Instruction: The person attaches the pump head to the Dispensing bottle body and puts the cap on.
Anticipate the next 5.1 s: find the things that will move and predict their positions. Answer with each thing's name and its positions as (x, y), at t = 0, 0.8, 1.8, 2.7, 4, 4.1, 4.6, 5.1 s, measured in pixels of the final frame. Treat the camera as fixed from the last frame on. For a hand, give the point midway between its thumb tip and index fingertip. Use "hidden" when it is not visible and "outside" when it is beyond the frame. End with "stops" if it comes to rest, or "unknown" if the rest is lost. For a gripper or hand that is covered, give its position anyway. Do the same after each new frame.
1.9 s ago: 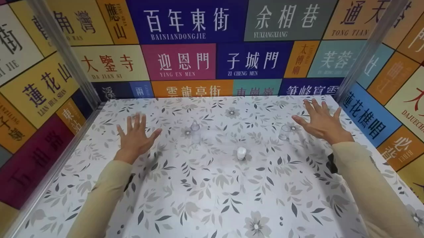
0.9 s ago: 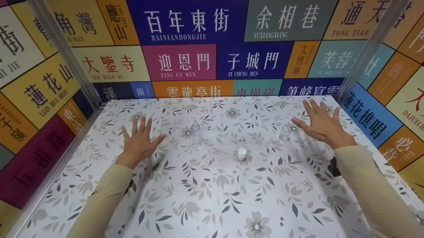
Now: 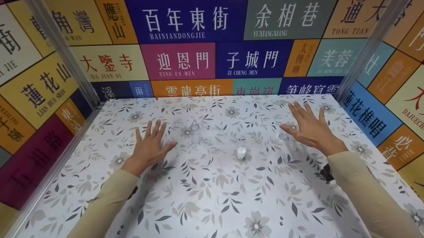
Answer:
white pump head: (241, 153) (241, 153) (241, 153) (241, 153) (241, 152) (242, 153) (240, 151) (233, 147)
left hand: (174, 130) (186, 133) (194, 132) (197, 127) (202, 126) stops
right hand: (289, 112) (267, 123) (251, 136) (245, 143) (243, 152) (243, 152) (241, 150) (235, 145)

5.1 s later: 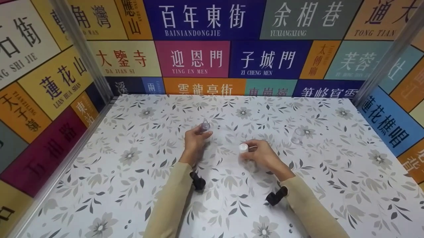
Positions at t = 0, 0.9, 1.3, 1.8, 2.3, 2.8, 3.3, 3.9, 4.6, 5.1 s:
white pump head: (243, 149) (228, 129) (224, 123) (216, 117) (210, 115) (207, 114) (205, 118) stops
right hand: (245, 147) (229, 126) (226, 120) (218, 111) (213, 110) (210, 110) (208, 114) stops

